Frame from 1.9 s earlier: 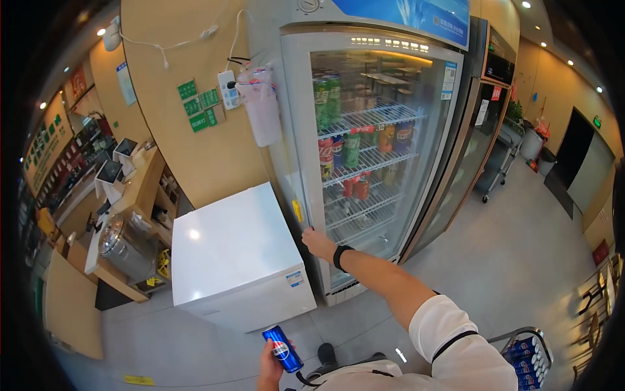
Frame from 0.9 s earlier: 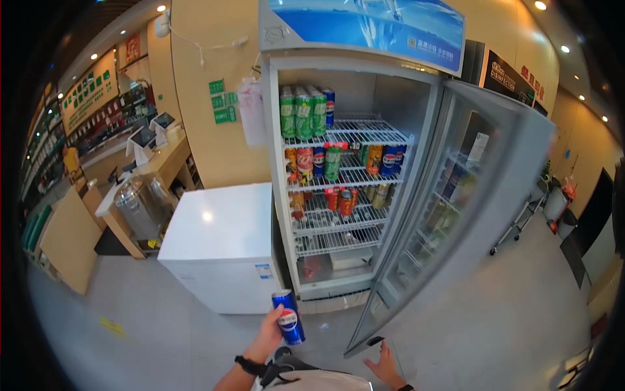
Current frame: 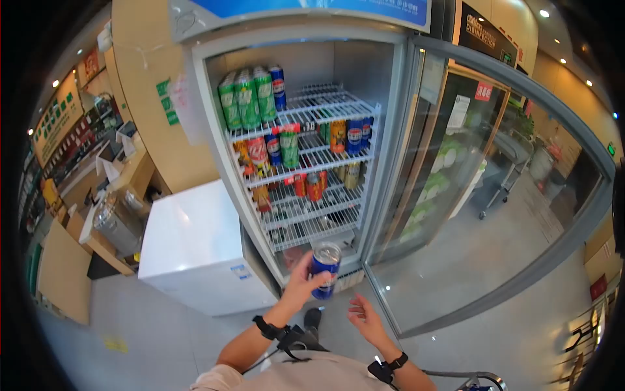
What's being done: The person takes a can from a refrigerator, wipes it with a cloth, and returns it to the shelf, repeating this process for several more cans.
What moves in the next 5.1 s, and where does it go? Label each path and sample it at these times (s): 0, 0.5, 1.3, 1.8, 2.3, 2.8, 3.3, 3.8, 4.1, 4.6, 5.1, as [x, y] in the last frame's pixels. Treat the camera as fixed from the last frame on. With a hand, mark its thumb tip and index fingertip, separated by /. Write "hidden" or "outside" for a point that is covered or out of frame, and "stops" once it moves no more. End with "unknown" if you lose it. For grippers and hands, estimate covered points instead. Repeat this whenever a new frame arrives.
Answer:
glass refrigerator door: [483, 186] [483, 186] [483, 186] [483, 186] [483, 186] [483, 186] [480, 205] [432, 189] [349, 148] [315, 132] [324, 188]
blue Pepsi can: [325, 271] [308, 151] [281, 86] stops
left hand: [329, 274]/[325, 252] [258, 174]/[242, 146] [224, 158]/[203, 154] [224, 157]/[203, 152] [224, 149]/[202, 142] [221, 154]/[211, 145] [214, 157]/[214, 145] [202, 154]/[214, 145] [191, 154]/[212, 145] [205, 179]/[217, 171] [267, 267]/[278, 268]
right hand: [348, 316]/[355, 297] [304, 166]/[310, 152] [279, 95]/[288, 89] [280, 101]/[285, 90] [326, 115]/[336, 88] [532, 307]/[537, 295] [494, 319]/[493, 297] [295, 309]/[339, 267] [226, 217]/[242, 183] [231, 196]/[244, 168] [386, 380]/[403, 379]

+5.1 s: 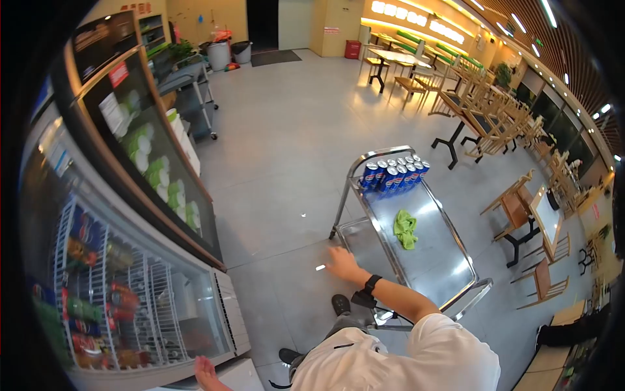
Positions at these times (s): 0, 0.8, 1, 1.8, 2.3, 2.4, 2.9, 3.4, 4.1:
blue Pepsi can: [388, 180] [402, 159] [402, 161] [396, 183] [376, 198] [366, 205] [338, 231] [229, 276] [213, 295]
green cloth: [405, 229] [405, 229] [405, 229] [405, 229] [399, 223] [385, 219] [316, 236] [271, 299] [244, 284]
left hand: [195, 371]/[196, 360] [308, 251]/[305, 251] [338, 239]/[334, 236] [371, 208]/[369, 212] [334, 221]/[350, 219] [326, 226]/[340, 224] [304, 248]/[315, 240] [226, 278]/[249, 268] [217, 286]/[233, 272]
right hand: [325, 267]/[327, 250] [392, 178]/[397, 173] [391, 180]/[396, 177] [398, 212]/[403, 194] [402, 224]/[399, 214] [390, 216]/[387, 209] [326, 241]/[317, 225] [280, 306]/[263, 293] [246, 286]/[236, 265]

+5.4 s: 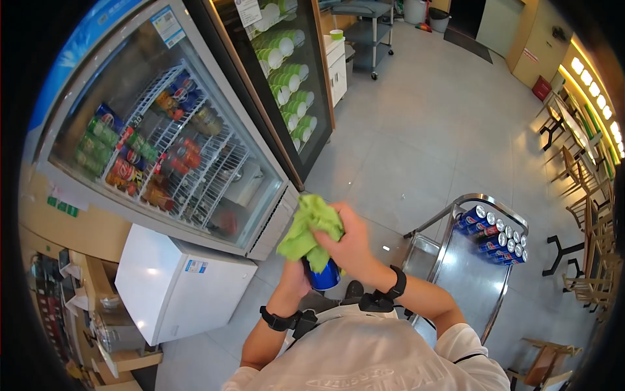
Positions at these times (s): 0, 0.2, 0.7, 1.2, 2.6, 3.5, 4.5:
blue Pepsi can: [317, 256] [307, 240] [323, 256] [320, 249] [316, 259] [328, 260] [286, 236]
green cloth: [311, 231] [307, 275] [353, 208] [333, 238] [324, 267] [347, 222] [337, 272]
left hand: [301, 233]/[317, 226] [286, 225]/[314, 226] [290, 236]/[327, 229] [292, 224]/[320, 216] [286, 237]/[320, 233] [299, 234]/[332, 233] [261, 227]/[290, 219]
right hand: [316, 230]/[327, 207] [314, 285]/[312, 262] [355, 204]/[361, 182] [343, 253]/[329, 232] [334, 281]/[330, 261] [339, 226]/[345, 212] [335, 263]/[337, 250]

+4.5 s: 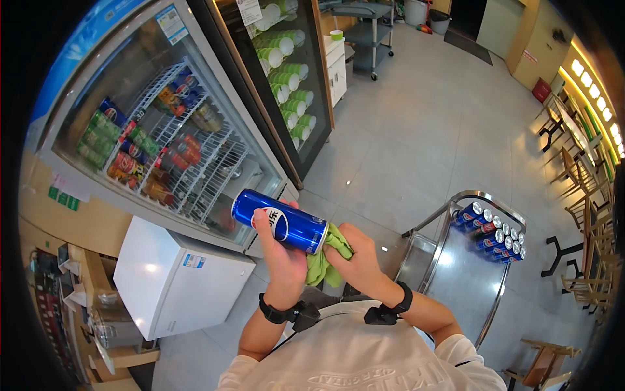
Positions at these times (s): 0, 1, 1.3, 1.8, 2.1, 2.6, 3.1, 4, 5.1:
blue Pepsi can: [279, 221] [342, 229] [338, 230] [338, 245] [332, 233] [334, 255] [325, 252] [192, 309] [191, 337]
green cloth: [329, 256] [363, 254] [396, 213] [360, 226] [368, 238] [369, 247] [449, 275] hidden hidden
left hand: [255, 210]/[284, 205] [362, 256]/[345, 201] [353, 251]/[338, 204] [349, 266]/[344, 224] [337, 249]/[332, 213] [341, 281]/[345, 237] [320, 246]/[331, 224] [177, 305]/[191, 297] [177, 336]/[187, 330]
right hand: [328, 249]/[330, 236] [370, 216]/[349, 219] [394, 210]/[393, 199] [376, 243]/[360, 233] [377, 248]/[371, 232] [381, 257]/[372, 245] [449, 271]/[457, 265] [226, 253]/[213, 242] [169, 243]/[162, 236]

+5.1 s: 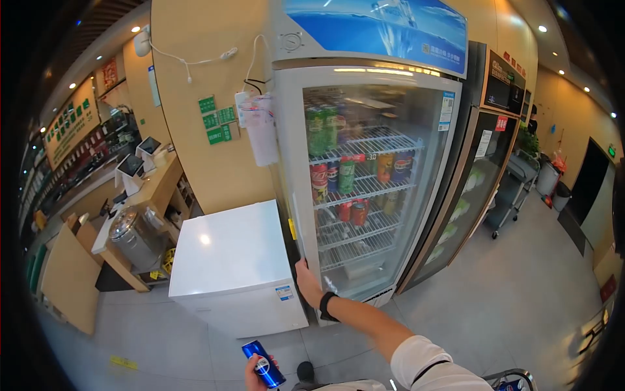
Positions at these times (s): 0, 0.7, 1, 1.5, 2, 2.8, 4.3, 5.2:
glass refrigerator door: [369, 191] [476, 213] [503, 219] [507, 201] [507, 201] [507, 201] [507, 201] [390, 174]
blue Pepsi can: [264, 365] [381, 325] [412, 310] [410, 283] [380, 198] [346, 126] stops
left hand: [250, 354]/[263, 355] [386, 317]/[383, 310] [423, 305]/[414, 295] [423, 289]/[415, 267] [392, 209]/[369, 172] [300, 176]/[276, 169] [300, 176]/[281, 169] [275, 176]/[282, 166]
right hand: [310, 277]/[306, 266] [408, 349]/[421, 334] [443, 342]/[452, 334] [416, 352]/[420, 337] [375, 223]/[383, 207] [342, 134]/[352, 132] [515, 292]/[506, 280] [312, 248]/[345, 224]

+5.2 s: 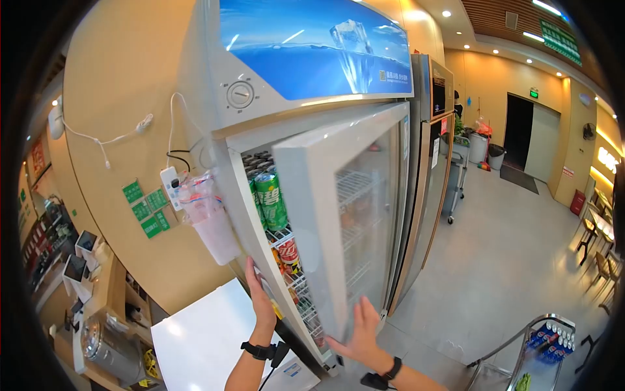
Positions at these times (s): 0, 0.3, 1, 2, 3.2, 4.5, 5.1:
glass refrigerator door: [359, 220] [336, 223] [314, 251] stops
blue Pepsi can: hidden hidden [560, 340] [573, 334] [522, 336] [389, 349] [401, 356]
green cloth: [523, 382] [523, 382] [523, 382] [523, 382] [524, 380] [407, 374] [397, 366]
left hand: [251, 276]/[250, 258] [256, 282]/[249, 259] [299, 298]/[282, 290] [459, 338]/[449, 335] [504, 359]/[505, 338] [382, 362]/[378, 342] [375, 348]/[391, 348]
right hand: [327, 337]/[358, 303] [286, 308]/[306, 279] [462, 372]/[471, 362] [559, 342]/[562, 345] [524, 385]/[529, 378] [411, 372]/[406, 363] [402, 382]/[399, 368]

